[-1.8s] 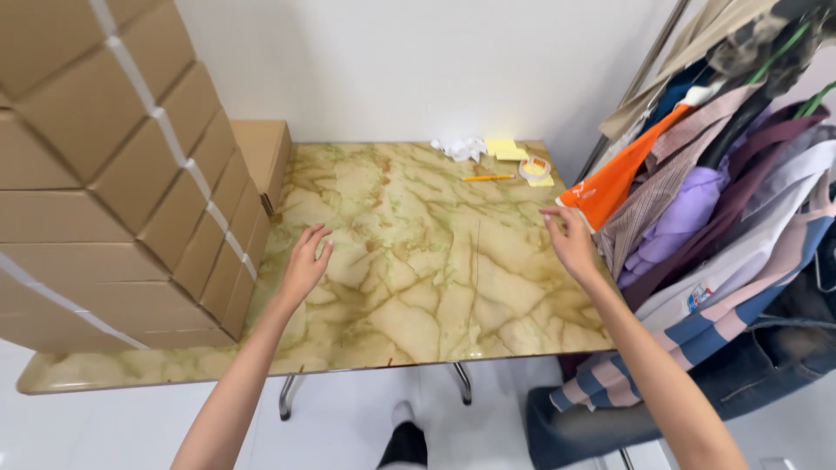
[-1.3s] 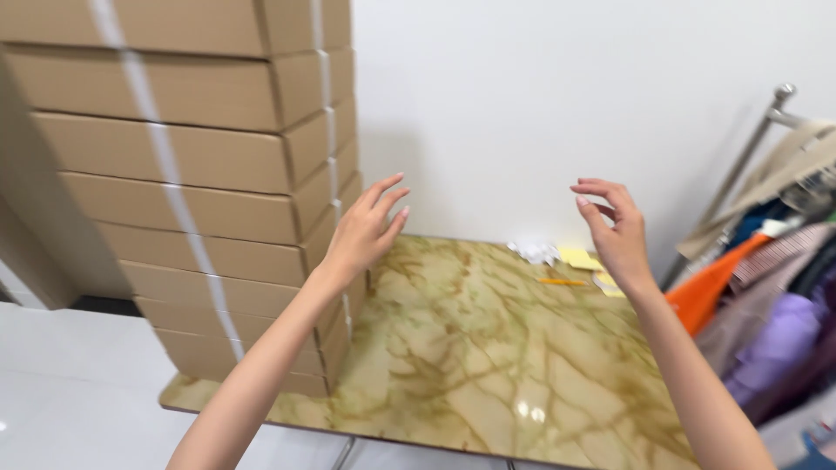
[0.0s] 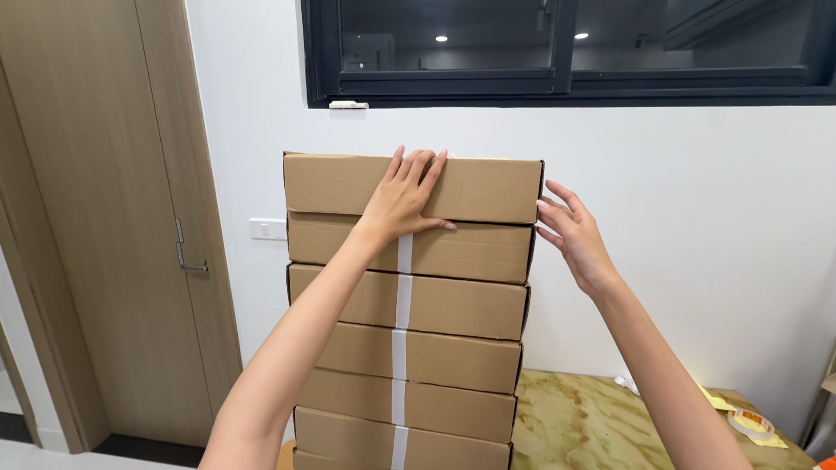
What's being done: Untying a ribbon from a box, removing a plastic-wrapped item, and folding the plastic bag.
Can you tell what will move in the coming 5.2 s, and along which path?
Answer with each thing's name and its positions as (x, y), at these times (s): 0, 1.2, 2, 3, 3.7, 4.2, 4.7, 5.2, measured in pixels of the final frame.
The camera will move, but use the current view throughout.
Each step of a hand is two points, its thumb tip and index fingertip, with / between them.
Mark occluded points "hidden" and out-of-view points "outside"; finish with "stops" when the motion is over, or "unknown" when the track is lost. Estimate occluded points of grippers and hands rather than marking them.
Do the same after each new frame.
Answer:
flat brown cardboard box: (413, 188) (442, 174) (686, 247) (598, 389) (608, 392) (605, 390) (596, 382) (596, 382)
white ribbon: hidden (437, 150) (688, 217) (588, 401) (602, 408) (600, 410) (581, 400) (581, 400)
folded yellow paper note: hidden (518, 137) (785, 233) (635, 389) (646, 396) (643, 398) (640, 393) (640, 393)
left hand: (452, 229)/(447, 151) (460, 199)/(495, 141) (682, 302)/(749, 278) (592, 430)/(578, 406) (594, 431)/(578, 411) (597, 415)/(589, 404) (626, 423)/(609, 405) (629, 424)/(618, 413)
right hand: (538, 202)/(547, 180) (626, 176)/(597, 182) outside/(831, 305) (703, 447)/(693, 442) (669, 420)/(673, 403) (656, 423)/(656, 408) (661, 416)/(673, 413) (659, 418)/(666, 415)

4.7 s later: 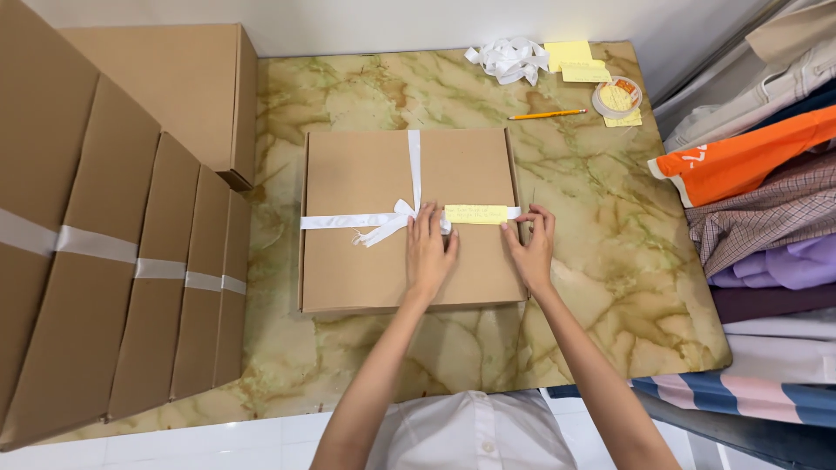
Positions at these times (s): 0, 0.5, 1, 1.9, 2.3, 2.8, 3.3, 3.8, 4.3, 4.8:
folded yellow paper note: (475, 214) (475, 214) (484, 216) (486, 220) (477, 186) (493, 196) (537, 153) (586, 61) (572, 46) (561, 65)
left hand: (455, 234)/(442, 209) (458, 235)/(451, 218) (459, 226)/(453, 222) (464, 214)/(460, 219) (454, 186)/(451, 190) (464, 199)/(459, 194) (467, 146)/(467, 149) (473, 115)/(471, 112) (487, 136)/(481, 130) (482, 135)/(477, 129)
right hand: (502, 225)/(519, 220) (500, 227)/(510, 224) (498, 237)/(490, 229) (503, 239)/(490, 232) (511, 226)/(507, 218) (525, 190)/(530, 181) (560, 178)/(566, 173) (598, 89)/(604, 88) (580, 64)/(584, 59) (571, 86)/(574, 83)

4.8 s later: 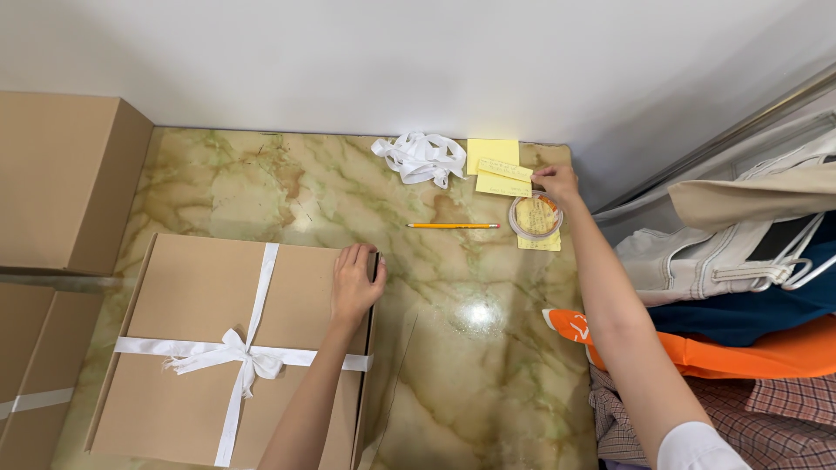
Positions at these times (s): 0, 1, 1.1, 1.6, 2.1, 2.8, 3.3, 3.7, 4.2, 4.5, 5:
white ribbon: (244, 354) (244, 354) (244, 354) (244, 354) (244, 354) (244, 354) (244, 354) (275, 390) (267, 394) stops
folded yellow paper note: (506, 171) (508, 147) (504, 139) (505, 173) stops
left hand: (381, 262)/(376, 255) (378, 258)/(373, 251) (378, 259)/(373, 252) (381, 258)/(376, 251) (382, 258)/(379, 247) (229, 373)/(232, 357) (253, 386)/(245, 379) (251, 387)/(241, 387) (242, 388)/(233, 392) stops
right hand: (531, 179)/(537, 174) (527, 156)/(533, 146) (524, 153)/(532, 142) (529, 158)/(532, 140) (541, 198)/(545, 186) (446, 355)/(453, 338) (352, 398)/(355, 385) (331, 413)/(333, 408) (281, 410)/(294, 410) (254, 426)/(276, 411) (282, 408)/(286, 408)

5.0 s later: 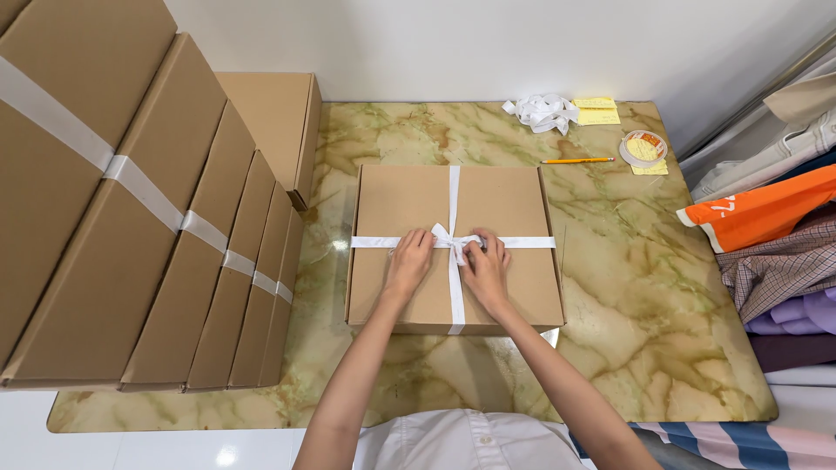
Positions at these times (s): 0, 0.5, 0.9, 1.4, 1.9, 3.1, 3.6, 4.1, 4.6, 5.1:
white ribbon: (452, 242) (457, 239) (455, 239) (457, 243) (453, 241) (447, 261) (441, 331) (437, 361) (432, 350) (431, 343)
left hand: (435, 239)/(430, 244) (393, 227)/(397, 230) (415, 227)/(390, 220) (463, 265)/(439, 226) (427, 238)/(418, 233) (354, 246)/(337, 265) (340, 319)/(344, 335) (362, 357)/(349, 349) (370, 339)/(359, 335) (424, 333)/(417, 338)
right hand: (460, 257)/(465, 256) (520, 240)/(518, 243) (501, 234)/(514, 228) (486, 208)/(469, 210) (525, 243)/(533, 237) (582, 242)/(579, 257) (569, 323)/(563, 330) (520, 362)/(523, 356) (474, 366)/(474, 361) (432, 373)/(430, 364)

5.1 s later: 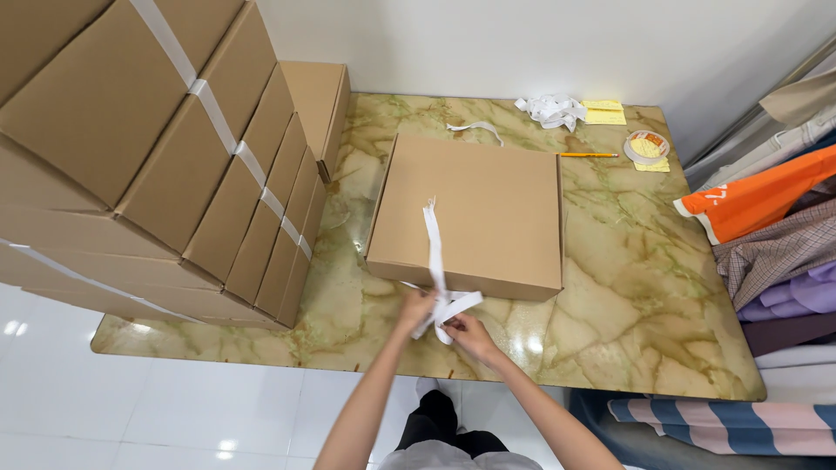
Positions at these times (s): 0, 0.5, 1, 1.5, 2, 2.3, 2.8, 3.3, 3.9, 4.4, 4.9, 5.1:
white ribbon: (443, 303) (460, 294) (448, 293) (447, 300) (446, 293) (443, 296) (437, 307) (447, 320) (448, 320) (431, 314) (455, 320) (447, 329)
left hand: (437, 291)/(430, 300) (444, 304)/(443, 305) (439, 307)/(442, 300) (440, 299)/(436, 314) (432, 288)/(402, 281) (443, 293)/(423, 290) (437, 281)/(421, 290) (447, 297)/(451, 311) (455, 318)/(454, 329) (439, 308)/(441, 319) (464, 293)/(465, 294) (447, 314)/(451, 313)
right hand: (443, 330)/(441, 323) (453, 330)/(445, 322) (447, 294)/(449, 282) (450, 285)/(453, 286) (446, 305)/(447, 313) (447, 317)/(447, 318) (441, 323)/(446, 324) (455, 333)/(452, 332) (465, 284)/(462, 281) (453, 276)/(448, 280) (466, 308)/(462, 306) (486, 282)/(488, 279)

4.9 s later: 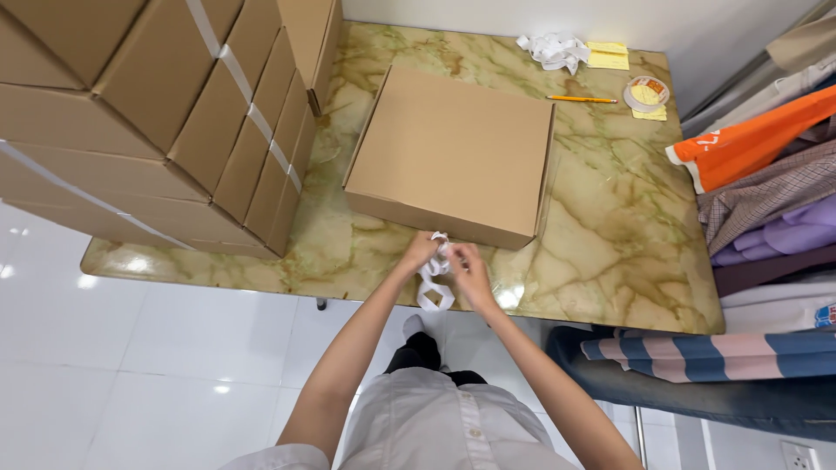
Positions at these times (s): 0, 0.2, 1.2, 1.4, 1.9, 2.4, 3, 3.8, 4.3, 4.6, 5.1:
white ribbon: (436, 265) (429, 274) (426, 270) (424, 273) (392, 283) (418, 269) (434, 216) (471, 206) (492, 186) (509, 154) (518, 93)
left hand: (447, 241)/(448, 242) (429, 260)/(433, 259) (441, 238)/(436, 242) (434, 245)/(433, 243) (403, 279)/(408, 279) (430, 240)/(433, 240) (427, 177)/(429, 187) (443, 194)/(449, 194) (512, 164)/(500, 184) (526, 147)/(524, 156) (526, 87)/(523, 96)
right hand: (447, 251)/(444, 249) (469, 228)/(471, 227) (431, 256)/(431, 251) (448, 239)/(459, 234) (431, 224)/(430, 227) (412, 270)/(406, 269) (425, 220)/(449, 180) (493, 213)/(496, 201) (500, 176)/(490, 170) (504, 133)/(505, 124) (559, 90)/(560, 85)

